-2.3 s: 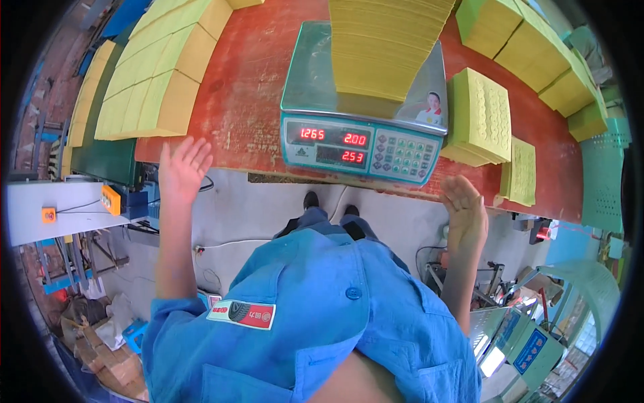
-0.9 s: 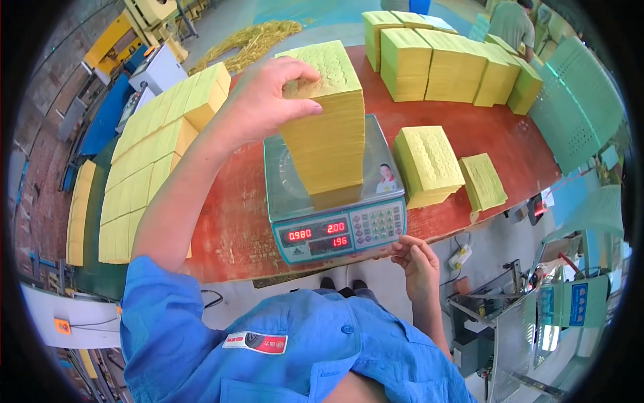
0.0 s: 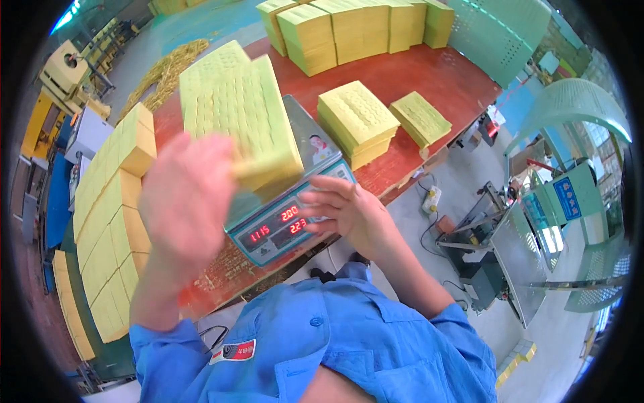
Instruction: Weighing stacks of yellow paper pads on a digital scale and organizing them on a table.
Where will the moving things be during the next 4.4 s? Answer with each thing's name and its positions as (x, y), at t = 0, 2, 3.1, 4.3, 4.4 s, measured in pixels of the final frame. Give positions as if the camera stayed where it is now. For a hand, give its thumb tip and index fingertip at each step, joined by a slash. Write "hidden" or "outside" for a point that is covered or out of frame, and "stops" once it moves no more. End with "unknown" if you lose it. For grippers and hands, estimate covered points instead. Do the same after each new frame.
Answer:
tall yellow paper stack: (216, 86) (216, 86) (216, 86) (226, 126) (230, 137)
thin bunch of yellow paper sheets: (245, 126) (344, 115) (355, 111) stops
left hand: (231, 174)/(228, 160) (324, 114)/(324, 122) (414, 135)/(402, 129) (192, 93)/(210, 108) (191, 109)/(212, 120)
right hand: (345, 191)/(321, 180) (365, 100)/(357, 94) (432, 113)/(425, 110) (264, 102)/(258, 100) (274, 120)/(269, 111)

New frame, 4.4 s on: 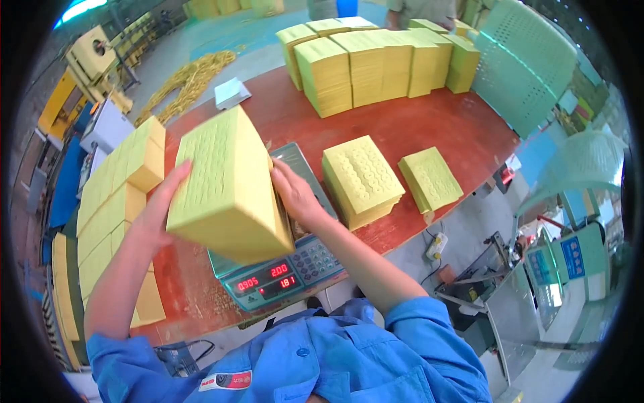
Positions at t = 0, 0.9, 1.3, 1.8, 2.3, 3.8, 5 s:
tall yellow paper stack: (229, 186) (342, 123) (459, 115) (494, 89) stops
thick yellow paper block: hidden hidden hidden hidden hidden (171, 173) (197, 276)
short yellow paper block: hidden hidden hidden hidden hidden (165, 133) (172, 220)
left hand: (188, 159)/(213, 167) (292, 110)/(290, 98) (470, 97)/(464, 110) (497, 74)/(484, 80) (491, 75)/(470, 51) (159, 118)/(154, 114) (191, 261)/(156, 243)
right hand: (277, 173)/(274, 159) (431, 157)/(412, 153) (483, 138)/(476, 138) (481, 150)/(483, 143) (490, 150)/(488, 146) (219, 302)/(218, 293) (259, 333)/(255, 332)

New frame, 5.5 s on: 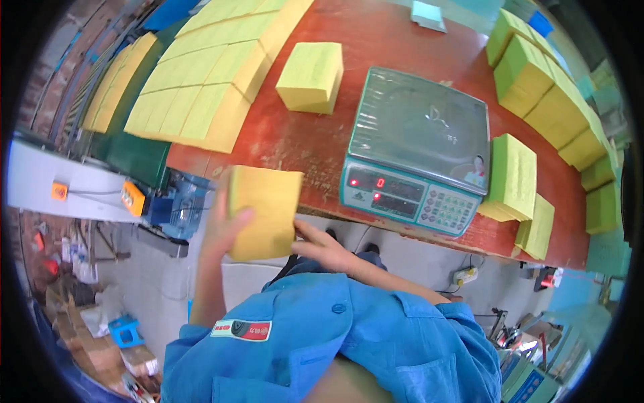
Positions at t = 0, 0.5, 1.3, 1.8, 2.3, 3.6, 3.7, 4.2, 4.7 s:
thick yellow paper block: (262, 213) (427, 88) (405, 108) (413, 126) (413, 126) (413, 126) (413, 126) (424, 133) (419, 128)
short yellow paper block: (311, 77) (311, 77) (312, 97) (273, 179) (265, 203) (436, 62) (434, 59) (443, 60) (432, 67)
left hand: (254, 212)/(239, 173) (379, 75)/(424, 71) (327, 118)/(329, 79) (239, 203)/(242, 191) (237, 211)/(247, 184) (417, 17)/(416, 45) (409, 20)/(410, 45) (387, 44)/(406, 56) (211, 198)/(239, 192)
right hand: (294, 244)/(286, 219) (438, 120)/(459, 70) (403, 154)/(402, 96) (285, 168)/(293, 147) (300, 209)/(320, 177) (478, 77)/(460, 83) (481, 81)/(463, 83) (484, 81)/(456, 77) (484, 251)/(470, 240)

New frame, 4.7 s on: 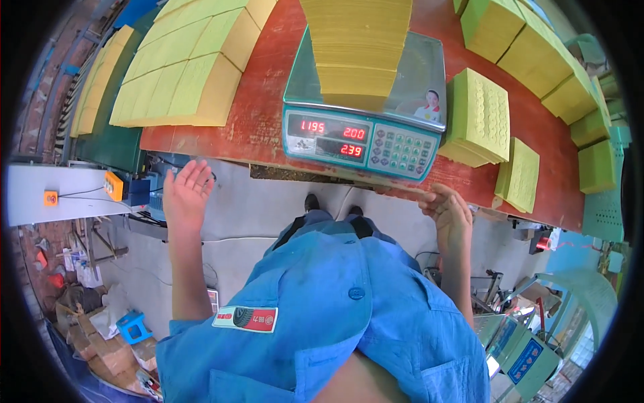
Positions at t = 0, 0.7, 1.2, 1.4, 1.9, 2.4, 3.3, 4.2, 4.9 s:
small pile of yellow paper with torn sheets: (518, 175) (518, 175) (518, 175) (518, 175) (518, 175) (519, 185) (519, 201) (534, 183) (542, 188)
bunch of embossed yellow paper sheets: hidden hidden outside outside (375, 36) (521, 182) hidden hidden hidden
left hand: (168, 167)/(195, 159) outside outside outside (292, 88)/(312, 66) (424, 181)/(434, 179) (501, 200)/(502, 176) (519, 187)/(516, 168) (530, 212)/(527, 168)
right hand: (452, 196)/(435, 185) (451, 209)/(441, 196) (426, 199)/(418, 186) (419, 193)/(411, 180) (416, 78)/(387, 48) (531, 203)/(542, 188) (517, 226)/(518, 217) (535, 195)/(532, 185) (540, 200)/(546, 186)

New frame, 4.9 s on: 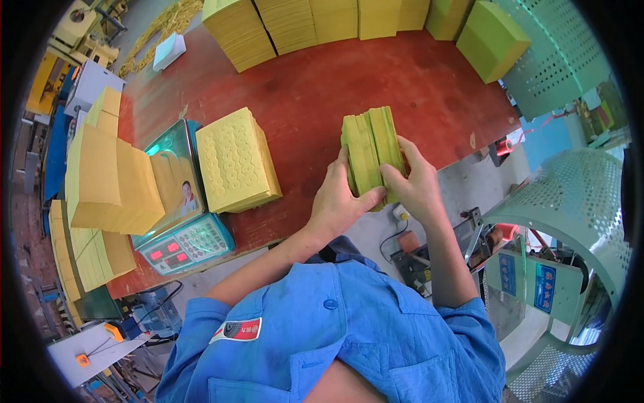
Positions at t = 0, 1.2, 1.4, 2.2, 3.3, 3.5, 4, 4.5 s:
left hand: (382, 191)/(350, 143) (354, 171)/(343, 144) (346, 171)/(341, 146) (352, 175)/(317, 138) (347, 170)/(343, 160) (337, 167)/(330, 161) (327, 191)/(329, 187) (316, 228)/(319, 207)
right hand: (387, 168)/(397, 138) (386, 168)/(401, 131) (388, 167)/(401, 131) (401, 172)/(404, 138) (402, 178)/(404, 152) (399, 172)/(399, 150) (390, 166)/(401, 149) (389, 177)/(417, 140)

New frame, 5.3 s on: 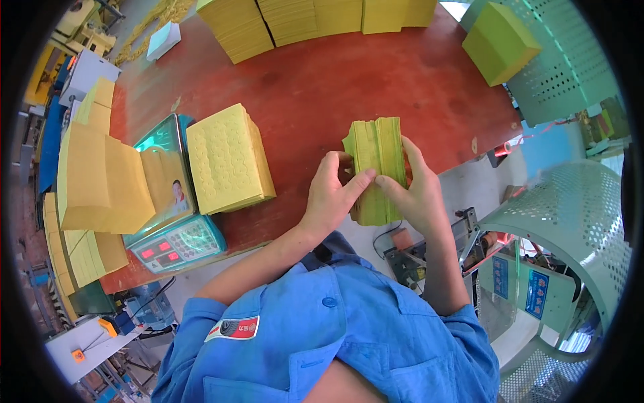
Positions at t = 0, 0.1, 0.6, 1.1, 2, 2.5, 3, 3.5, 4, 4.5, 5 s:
small pile of yellow paper with torn sheets: (375, 169) (378, 170) (376, 171) (377, 173) (371, 187) (348, 169) stops
bunch of embossed yellow paper sheets: hidden hidden hidden hidden (402, 167) (439, 168) (347, 165) (324, 84) (285, 96) stops
left hand: (369, 172)/(354, 163) (372, 173)/(351, 156) (368, 170)/(346, 142) (352, 157)/(349, 115) (360, 176)/(353, 152) (345, 157)/(333, 131) (310, 165)/(314, 139) (124, 125)/(156, 114) (186, 161)/(193, 141) (215, 164)/(199, 139) (198, 164)/(194, 137)
right hand: (382, 179)/(403, 140) (389, 178)/(407, 141) (395, 177)/(403, 144) (398, 179)/(408, 138) (412, 182)/(421, 145) (459, 184)/(477, 155) (381, 181)/(389, 133) (333, 81)/(331, 74) (300, 89)/(306, 71) (249, 195)/(267, 160) (241, 193)/(260, 151)

